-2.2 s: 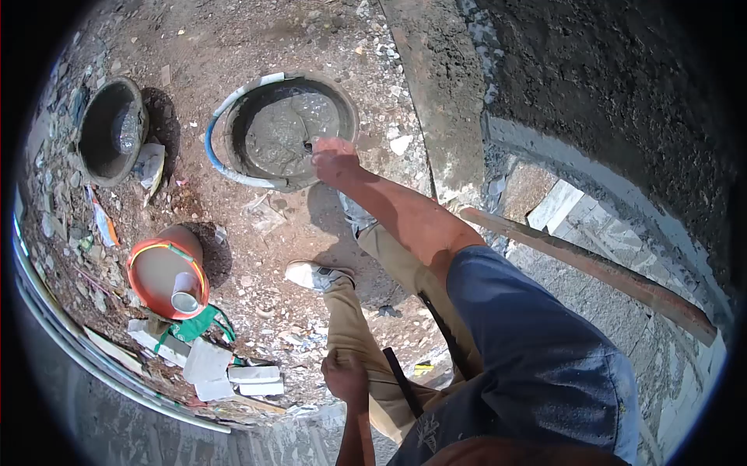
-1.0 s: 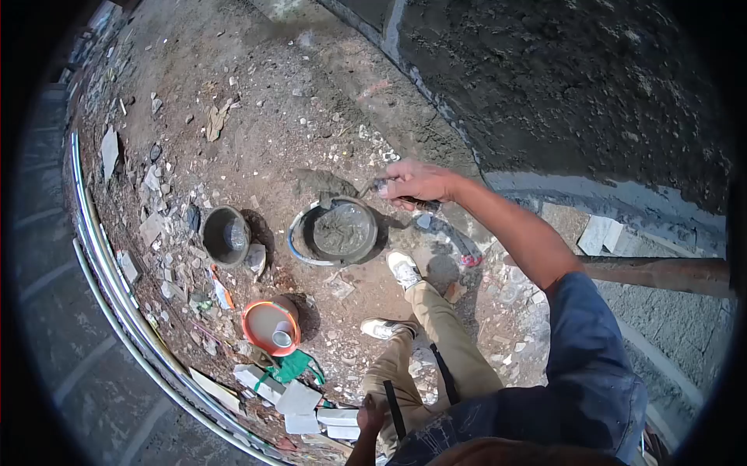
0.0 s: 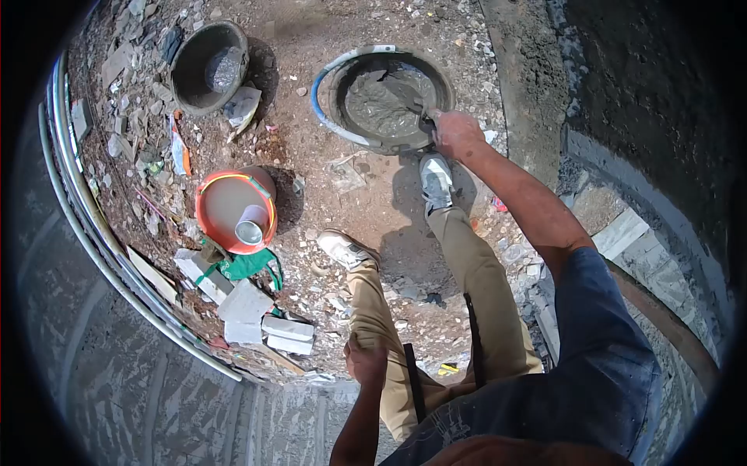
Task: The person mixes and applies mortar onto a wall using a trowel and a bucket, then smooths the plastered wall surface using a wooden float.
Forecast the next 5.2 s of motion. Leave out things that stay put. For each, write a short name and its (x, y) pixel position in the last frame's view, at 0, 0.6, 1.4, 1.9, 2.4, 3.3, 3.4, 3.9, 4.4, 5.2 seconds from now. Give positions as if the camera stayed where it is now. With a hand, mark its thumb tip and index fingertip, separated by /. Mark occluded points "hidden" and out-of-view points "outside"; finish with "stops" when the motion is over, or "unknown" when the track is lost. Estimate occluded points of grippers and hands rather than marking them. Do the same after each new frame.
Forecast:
metal trowel with dark handle: (409, 101) (393, 113) (511, 239) (636, 186) (411, 94) (406, 118) (399, 126) (685, 141) (448, 83) (395, 112)
left hand: (381, 341)/(354, 335) (370, 337)/(343, 329) (362, 346)/(322, 317) (369, 320)/(329, 305) (370, 331)/(344, 324) (363, 329)/(338, 321) (362, 326)/(337, 318) (351, 312)/(327, 306) (349, 322)/(335, 319) (356, 325)/(333, 318)
right hand: (440, 129)/(438, 121) (418, 137)/(422, 119) (546, 268)/(534, 260) (630, 237)/(634, 223) (426, 116)/(426, 109) (430, 153)/(433, 132) (432, 167)/(433, 142) (675, 162)/(668, 156) (451, 116)/(451, 104) (422, 131)/(424, 123)

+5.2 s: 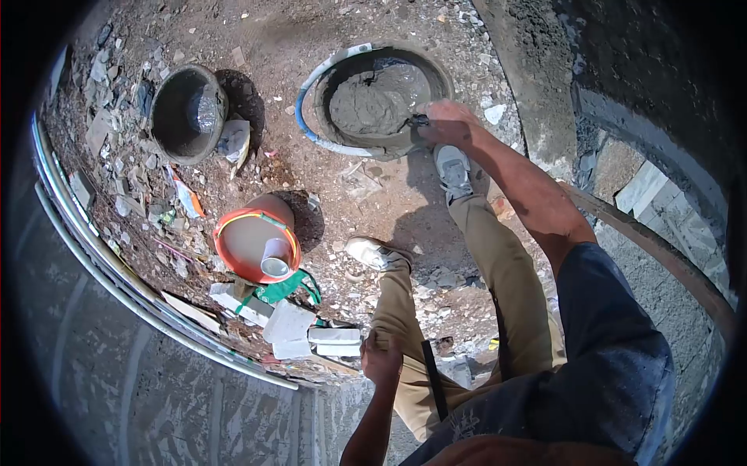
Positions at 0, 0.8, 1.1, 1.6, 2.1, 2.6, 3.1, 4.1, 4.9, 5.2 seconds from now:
metal trowel with dark handle: (391, 114) (555, 279) hidden hidden (293, 416) (277, 405) (226, 304) hidden (389, 415) (375, 409)
wooden plastering float: (242, 288) (242, 288) (242, 288) (242, 288) (242, 288) (242, 288) (240, 280) outside hidden hidden
left hand: (396, 337)/(373, 333) (404, 361)/(371, 345) (387, 374)/(362, 360) outside (316, 417)/(321, 417) (280, 403)/(284, 399) (225, 292)/(228, 283) outside (403, 403)/(406, 402) (398, 401)/(402, 401)
right hand: (426, 129)/(426, 119) (597, 287)/(585, 275) unknown

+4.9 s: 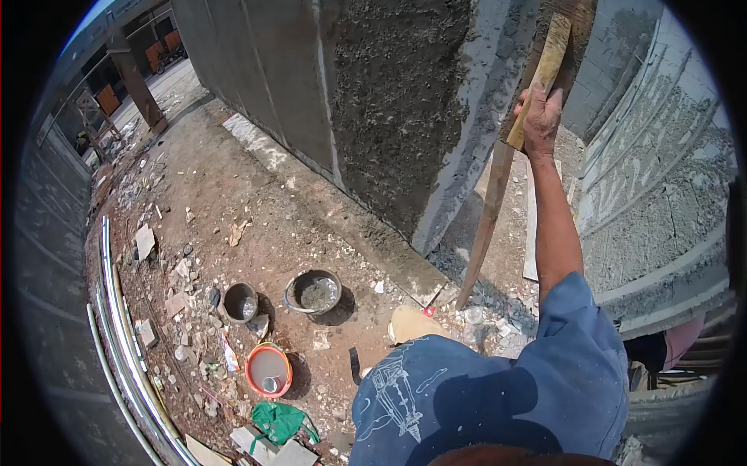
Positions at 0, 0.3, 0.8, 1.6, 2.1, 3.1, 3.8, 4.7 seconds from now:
metal trowel with dark handle: (340, 442) (321, 420) (323, 373) (333, 378) (347, 367) (356, 359) (352, 350) (324, 354)
wooden plastering float: (546, 64) (521, 74) (487, 55) (431, 29) (412, 23) (363, 20) (353, 20) (459, 68)
left hand: (345, 421)/(349, 425) (337, 415)/(343, 420) (338, 388)/(345, 394) (344, 381)/(353, 388) (357, 373)/(367, 380) (364, 362)/(376, 367) (361, 354)/(370, 361) (333, 357)/(340, 364)
right hand: (533, 83)/(532, 90) (499, 93)/(504, 100) (466, 72)/(485, 71) (435, 45)/(451, 43) (412, 33)/(430, 30) (363, 26)/(380, 24) (351, 35)/(367, 30) (442, 83)/(454, 85)

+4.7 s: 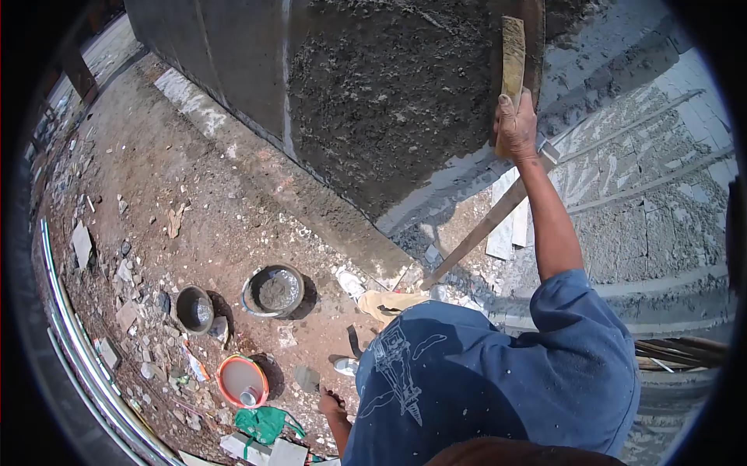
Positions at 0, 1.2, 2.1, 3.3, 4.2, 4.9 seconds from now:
metal trowel with dark handle: (310, 382) (307, 355) (310, 346) (334, 354) (348, 355) (353, 355)
wooden plastering float: (518, 68) (500, 130) (533, 118) (420, 54) (356, 17) (356, 23)
left hand: (320, 383)/(329, 390) (316, 366)/(321, 377) (322, 362)/(322, 374) (347, 364)/(352, 369) (362, 359)/(375, 357) (368, 359)/(381, 358)
right hand: (498, 87)/(504, 88) (474, 154)/(486, 148) (503, 145)/(510, 133) (428, 82)/(444, 77) (357, 32)/(378, 27) (355, 39)/(375, 37)

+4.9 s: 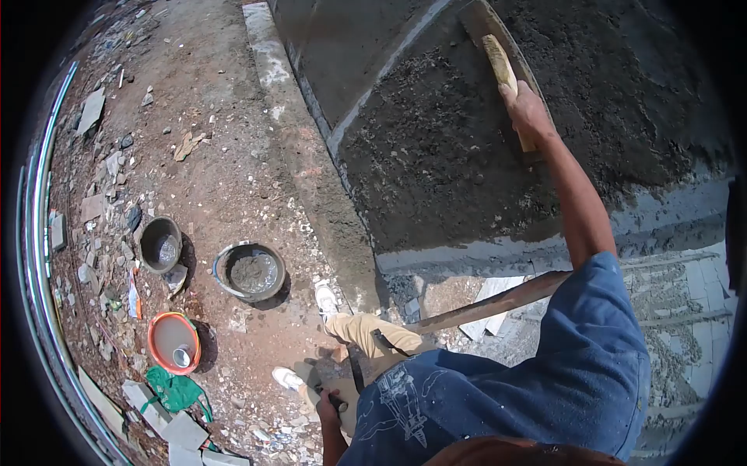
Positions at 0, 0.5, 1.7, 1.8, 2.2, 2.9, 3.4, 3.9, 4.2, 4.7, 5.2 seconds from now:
metal trowel with dark handle: (310, 377) (309, 377) (313, 379) (310, 377) (295, 381) (295, 374) (290, 374) (297, 374) (303, 374) stops
wooden plastering float: (504, 70) (460, 71) (407, 114) (427, 110) (593, 177) (489, 171) (454, 160) (387, 137) (388, 149) (373, 156) (372, 177)
left hand: (324, 388)/(337, 391) (323, 387)/(336, 391) (330, 388)/(342, 391) (328, 389)/(339, 392) (316, 402)/(315, 398) (316, 386)/(308, 387) (311, 387)/(304, 388) (318, 386)/(309, 388) (326, 385)/(317, 390) (326, 382)/(318, 387) (323, 379)/(315, 384)
right hand: (497, 83)/(509, 93) (449, 88)/(464, 90) (402, 117)/(416, 119) (422, 114)/(435, 116) (579, 188)/(576, 195) (473, 194)/(484, 196) (444, 180)/(455, 184) (378, 150)/(394, 149) (383, 159)/(399, 158) (369, 165)/(383, 161) (366, 181)/(379, 182)

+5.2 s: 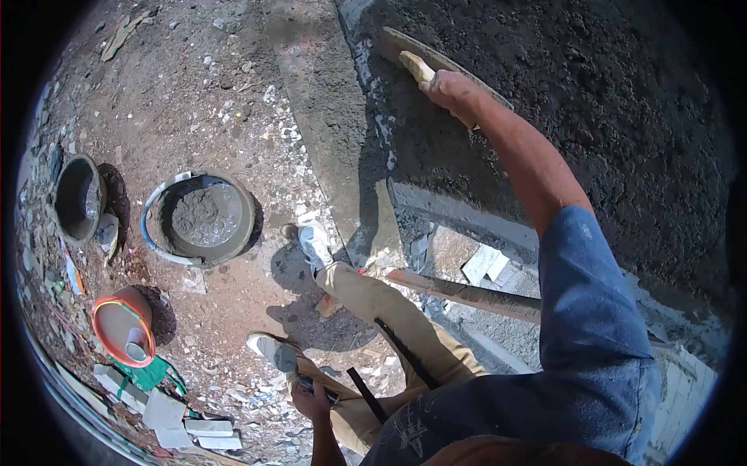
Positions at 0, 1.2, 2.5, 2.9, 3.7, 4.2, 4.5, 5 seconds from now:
metal trowel with dark handle: (287, 362) (265, 366) (249, 387) (213, 432) outside (633, 425) (480, 314) hidden
wooden plastering float: (434, 72) (438, 117) (647, 170) hidden hidden outside (440, 380) hidden
left hand: (317, 379)/(305, 380) (301, 390)/(290, 386) (282, 409)/(279, 416) (258, 448)/(240, 442) outside/(248, 461) outside outside (203, 447)/(204, 445)
right hand: (423, 78)/(441, 84) (420, 138)/(439, 140) (631, 205)/(635, 203) unknown

